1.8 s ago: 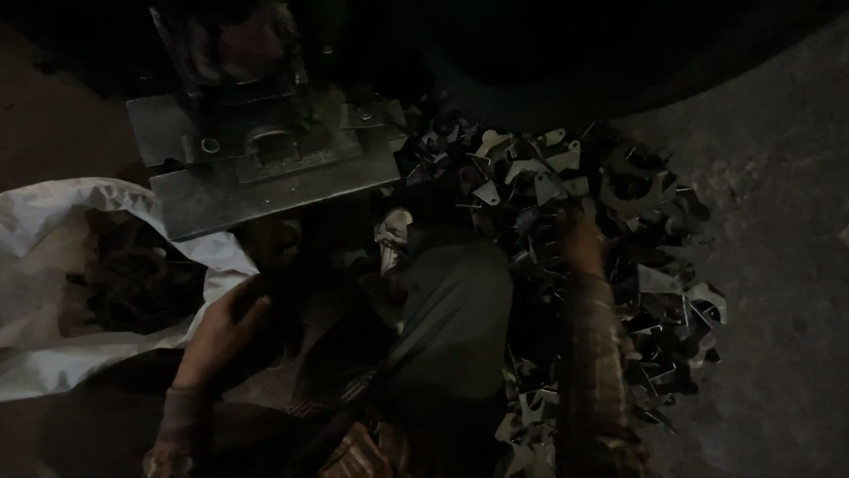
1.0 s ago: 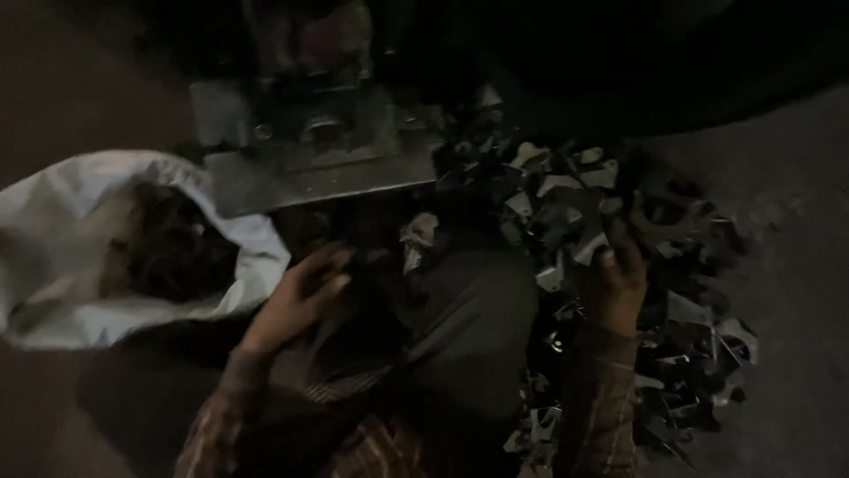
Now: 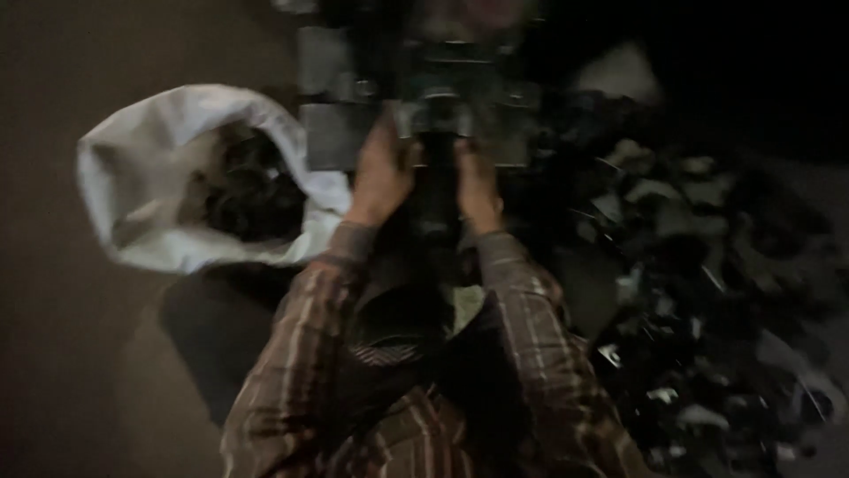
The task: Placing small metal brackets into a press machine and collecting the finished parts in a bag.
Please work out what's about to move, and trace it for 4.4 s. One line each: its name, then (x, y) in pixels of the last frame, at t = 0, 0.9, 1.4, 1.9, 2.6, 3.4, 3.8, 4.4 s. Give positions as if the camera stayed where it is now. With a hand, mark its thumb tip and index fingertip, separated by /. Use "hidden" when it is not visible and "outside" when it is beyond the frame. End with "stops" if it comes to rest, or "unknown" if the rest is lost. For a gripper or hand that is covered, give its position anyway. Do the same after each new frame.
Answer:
U-shaped metal bracket: (435, 117) (269, 197) stops
U-shaped metal bracket: (812, 269) (813, 256) (530, 289) (442, 265) (448, 130) (402, 136) (274, 169) hidden
left hand: (415, 143)/(390, 101) (353, 222)/(350, 196) (467, 277)/(481, 211) (415, 247)/(430, 229) (414, 153)/(408, 117) (368, 163)/(370, 132) (268, 196)/(245, 173) (363, 258)/(363, 236)
right hand: (465, 144)/(461, 132) (752, 255)/(777, 242) (542, 312)/(526, 299) (472, 297)/(452, 283) (467, 182)/(485, 154) (452, 204)/(462, 172) (679, 257)/(683, 226) outside

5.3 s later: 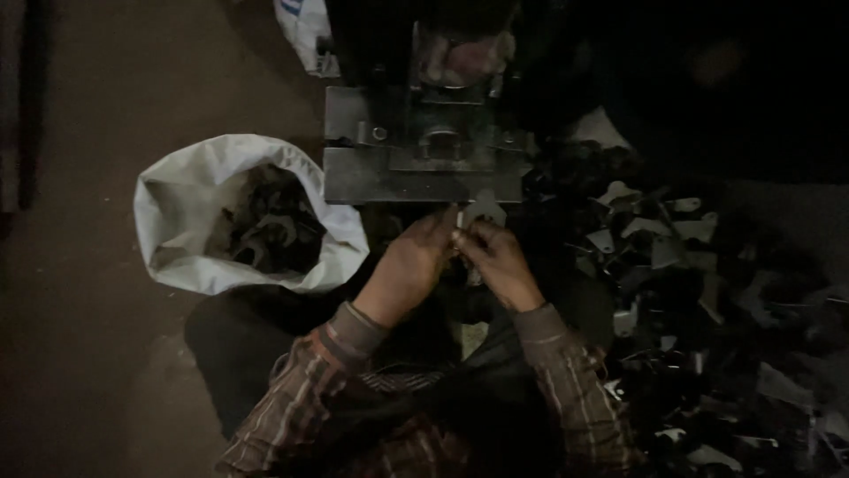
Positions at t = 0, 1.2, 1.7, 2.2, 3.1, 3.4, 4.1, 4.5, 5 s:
U-shaped metal bracket: (480, 215) (317, 176) hidden hidden hidden hidden hidden hidden hidden
U-shaped metal bracket: hidden hidden (830, 273) outside (448, 148) (448, 144) hidden hidden hidden
U-shaped metal bracket: hidden hidden hidden hidden hidden hidden hidden outside (565, 279)
left hand: (453, 251)/(456, 203) (328, 184)/(330, 165) (357, 246)/(356, 226) (403, 261)/(406, 229) (424, 179)/(405, 140) (423, 175)/(406, 130) (324, 226)/(331, 207) (407, 289)/(406, 268) (497, 319)/(498, 260)
right hand: (460, 233)/(456, 240) (506, 235)/(512, 194) (819, 263)/(835, 271) outside/(848, 275) (457, 201)/(484, 167) (461, 189)/(490, 161) (765, 401)/(774, 379) outside (607, 299)/(605, 287)

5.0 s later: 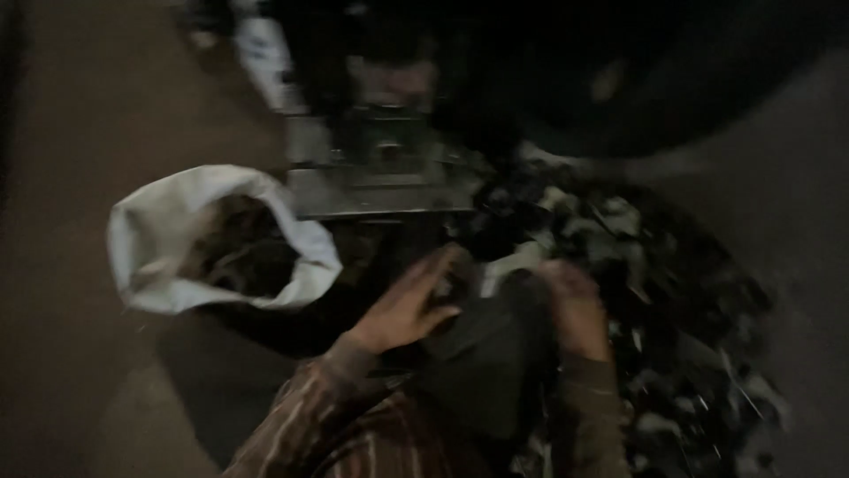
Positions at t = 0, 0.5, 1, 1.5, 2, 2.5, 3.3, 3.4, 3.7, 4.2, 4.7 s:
U-shaped metal bracket: (512, 270) (370, 171) (373, 165) (244, 218) hidden hidden hidden hidden hidden hidden hidden
U-shaped metal bracket: hidden hidden hidden hidden (718, 297) (654, 246) (388, 168) (388, 170) (295, 184) hidden hidden
U-shaped metal bracket: hidden hidden hidden hidden hidden hidden hidden hidden hidden (660, 310) (696, 328)
left hand: (447, 305)/(442, 251) (348, 194)/(334, 163) (355, 190)/(341, 163) (254, 228)/(241, 201) (348, 270)/(346, 246) (420, 281)/(419, 242) (365, 190)/(345, 156) (367, 192)/(347, 156) (297, 201)/(300, 191) (316, 243)/(314, 217) (362, 271)/(363, 249)
right hand: (549, 283)/(547, 273) (389, 203)/(411, 186) (389, 198)/(404, 176) (624, 334)/(631, 316) (693, 322)/(699, 323) (644, 290)/(661, 273) (404, 203)/(424, 181) (406, 203)/(425, 183) (415, 240)/(420, 209) (639, 313)/(646, 317) (689, 327)/(699, 310)

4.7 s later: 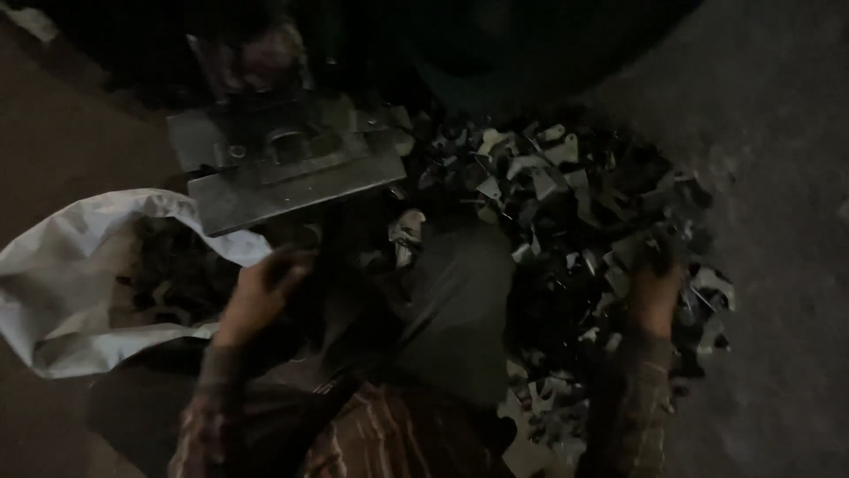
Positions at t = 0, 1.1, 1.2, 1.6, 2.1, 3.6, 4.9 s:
U-shaped metal bracket: (643, 252) (298, 160) (304, 158) (164, 241) hidden hidden hidden
U-shaped metal bracket: hidden (638, 251) (638, 251) (638, 251) (655, 246) (298, 165) hidden
left hand: (304, 271)/(302, 248) (283, 186)/(255, 155) (285, 184)/(264, 158) (181, 250)/(161, 224) (290, 267)/(285, 243) (283, 193)/(253, 162) (278, 285)/(276, 263)
right hand: (637, 253)/(643, 235) (330, 189)/(336, 150) (327, 187)/(335, 150) (441, 256)/(442, 229) (644, 257)/(651, 256) (330, 183)/(340, 169) (714, 262)/(714, 269)

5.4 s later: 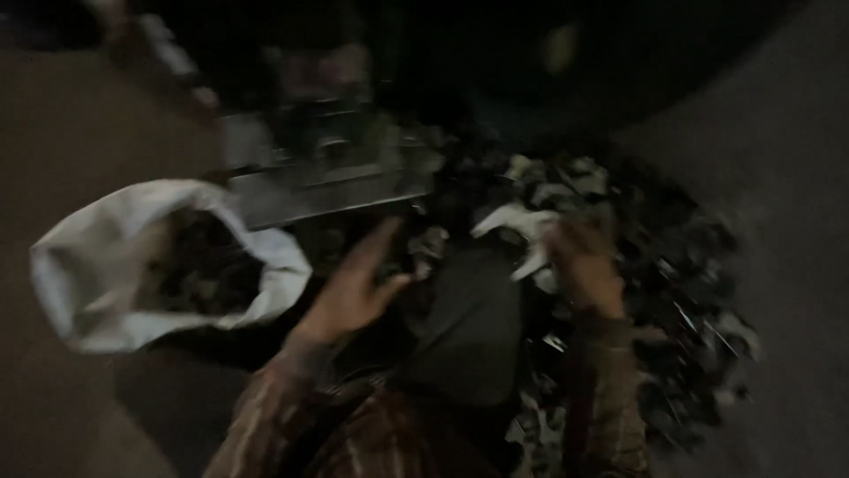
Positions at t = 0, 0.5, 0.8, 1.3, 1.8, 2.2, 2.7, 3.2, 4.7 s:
U-shaped metal bracket: (520, 232) (389, 202) (369, 150) (369, 157) (325, 166) (228, 208) hidden hidden hidden
U-shaped metal bracket: hidden hidden hidden hidden hidden hidden hidden (627, 286) (369, 154)
left hand: (404, 275)/(393, 223) (368, 229)/(357, 190) (356, 180)/(335, 147) (356, 180)/(331, 144) (328, 173)/(329, 159) (243, 235)/(225, 208) (328, 262)/(325, 240) (349, 276)/(342, 255) (352, 185)/(334, 150)
right hand: (559, 251)/(552, 234) (408, 184)/(404, 180) (391, 185)/(409, 164) (389, 177)/(409, 171) (405, 199)/(419, 168) (653, 290)/(665, 267) (635, 295)/(631, 288) (608, 290)/(611, 286) (391, 185)/(414, 165)

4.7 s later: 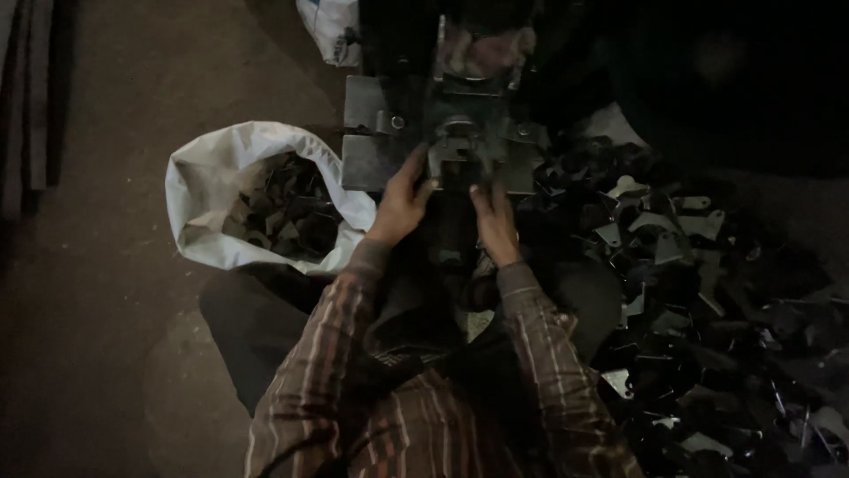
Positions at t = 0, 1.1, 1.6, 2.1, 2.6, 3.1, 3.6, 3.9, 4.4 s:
U-shaped metal bracket: hidden hidden outside (506, 202) (452, 155) (403, 165) hidden hidden hidden
left hand: (436, 182)/(427, 144) (326, 208)/(322, 187) (393, 248)/(398, 222) (481, 242)/(469, 206) (428, 176)/(417, 147) (393, 180)/(393, 168) (321, 220)/(318, 201) (383, 246)/(382, 223) (413, 257)/(412, 233)
right hand: (474, 190)/(499, 172) (833, 375)/(843, 371) outside (553, 221)/(544, 209) (470, 187)/(489, 172) (445, 188)/(448, 193) outside outside (824, 352)/(827, 359)

